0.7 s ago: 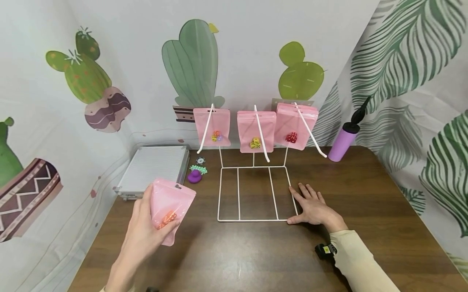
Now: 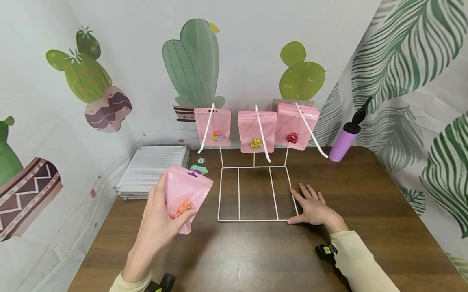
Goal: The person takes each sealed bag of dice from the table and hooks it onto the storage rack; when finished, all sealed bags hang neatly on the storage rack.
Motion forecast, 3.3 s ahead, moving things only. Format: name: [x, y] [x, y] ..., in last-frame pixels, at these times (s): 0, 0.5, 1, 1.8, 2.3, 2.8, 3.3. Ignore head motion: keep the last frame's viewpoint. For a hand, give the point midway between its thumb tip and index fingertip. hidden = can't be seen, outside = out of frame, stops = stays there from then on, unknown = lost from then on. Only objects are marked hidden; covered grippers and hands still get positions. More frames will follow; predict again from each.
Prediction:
pink sealed bag of orange dice: [186, 198] [195, 185] [196, 176] [198, 171] [203, 162] [213, 130] [213, 127]
left hand: [181, 192] [190, 182] [190, 172] [193, 167] [199, 156] [209, 126] unknown

